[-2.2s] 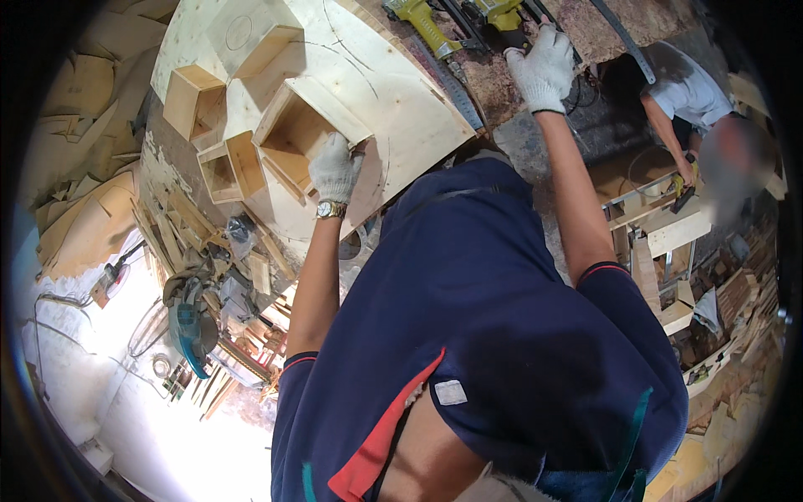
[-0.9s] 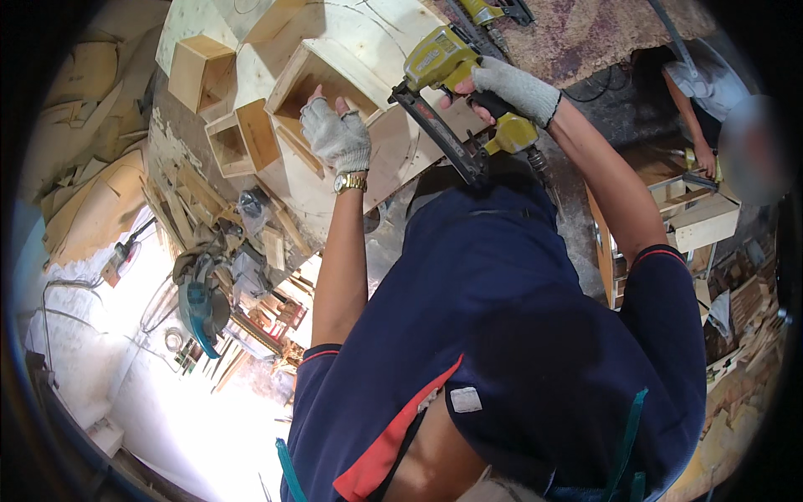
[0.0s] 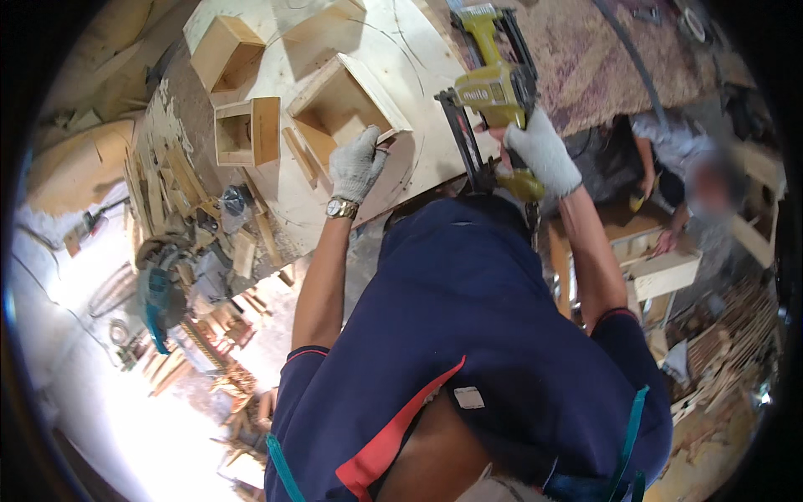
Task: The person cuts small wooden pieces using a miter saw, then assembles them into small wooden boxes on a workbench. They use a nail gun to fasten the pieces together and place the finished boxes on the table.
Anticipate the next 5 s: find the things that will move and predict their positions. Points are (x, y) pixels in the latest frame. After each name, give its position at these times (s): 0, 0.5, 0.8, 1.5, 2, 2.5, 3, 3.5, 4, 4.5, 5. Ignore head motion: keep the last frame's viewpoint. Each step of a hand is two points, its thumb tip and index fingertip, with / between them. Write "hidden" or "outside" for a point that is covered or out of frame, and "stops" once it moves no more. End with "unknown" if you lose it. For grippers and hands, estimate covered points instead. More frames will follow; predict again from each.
open plywood box: (345, 115) (377, 160) (375, 160) (376, 160) (374, 159) (344, 125) (349, 125) (348, 124) (349, 124) (350, 119) (362, 123)
yellow pneumatic nail gun: (497, 115) (492, 166) (476, 175) (464, 168) (492, 141) (500, 94) (474, 104) (470, 102) (486, 92) (612, 72) (604, 61)
left hand: (384, 142)/(373, 138) (383, 125)/(362, 123) (387, 121)/(364, 130) (385, 126)/(365, 119) (391, 152)/(349, 119) (395, 169)/(369, 135) (397, 169)/(370, 152) (400, 170)/(366, 149) (398, 168)/(366, 150) (385, 153)/(371, 152) (342, 137)/(359, 129)
right hand: (495, 128)/(486, 118) (501, 189)/(498, 154) (487, 200)/(486, 165) (486, 197)/(485, 153) (500, 162)/(491, 132) (507, 91)/(489, 89) (468, 103)/(463, 108) (460, 102)/(454, 105) (475, 95)/(466, 96) (612, 63)/(603, 56) (558, 59)/(583, 50)

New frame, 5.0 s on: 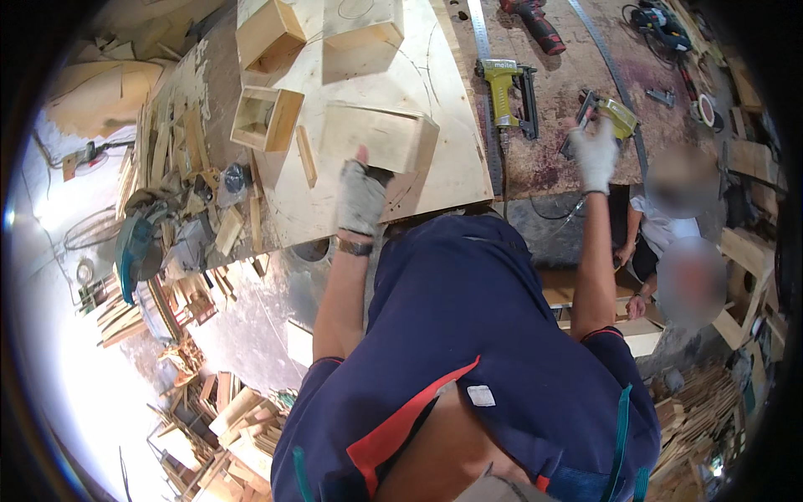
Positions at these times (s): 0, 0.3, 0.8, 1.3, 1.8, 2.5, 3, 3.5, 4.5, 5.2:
open plywood box: (374, 138) (382, 134) (385, 129) (389, 136) (410, 162) (413, 166) (405, 172) (406, 171) (407, 170) (402, 156)
left hand: (352, 145)/(369, 143) (396, 177)/(390, 173) (413, 149)/(411, 94) (409, 144)/(410, 112) (411, 120)/(398, 115) (411, 121)/(400, 118) (408, 129)/(403, 119) (408, 126)/(403, 105) (405, 131)/(404, 125) (370, 142)/(365, 128)
right hand: (565, 124)/(591, 120) (423, 173)/(449, 95) (416, 158)/(440, 102) (426, 155)/(437, 113) (447, 123)/(463, 113) (437, 135)/(447, 124) (426, 145)/(440, 130) (365, 79)/(377, 51) (532, 94)/(529, 87) (670, 68)/(679, 74)

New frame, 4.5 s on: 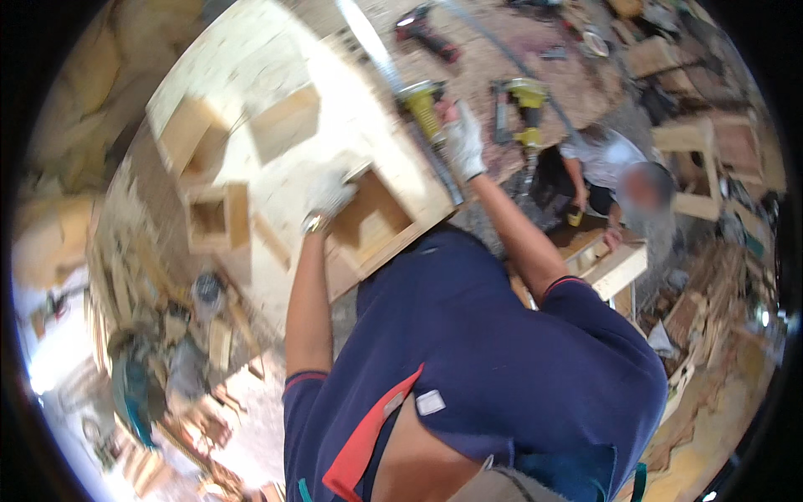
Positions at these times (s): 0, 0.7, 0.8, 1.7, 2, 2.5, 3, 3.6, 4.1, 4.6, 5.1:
open plywood box: (369, 220) (362, 204) (356, 195) (320, 182) (320, 182) (321, 180) (323, 183) (328, 178) (327, 181) (328, 181) (355, 184)
red-handled pliers: hidden hidden hidden hidden hidden (322, 198) (310, 175) (338, 181) (333, 170) (338, 178) (387, 118)
left hand: (350, 187)/(346, 181) (324, 208)/(313, 198) (327, 207)/(314, 193) (327, 251)/(342, 248) (350, 205)/(358, 210) (350, 186)/(352, 201) (350, 186)/(351, 200) (348, 188)/(341, 202) (338, 188)/(341, 202) (338, 186)/(342, 205) (336, 207)/(329, 218)
right hand: (449, 105)/(443, 100) (544, 22)/(553, 22) (557, 21)/(566, 15) (564, 17)/(577, 17) (508, 16)/(507, 17) (348, 163)/(334, 155) (348, 163)/(329, 159) (357, 161)/(335, 153) (360, 161)/(340, 152) (368, 172)/(345, 160) (412, 143)/(400, 123)

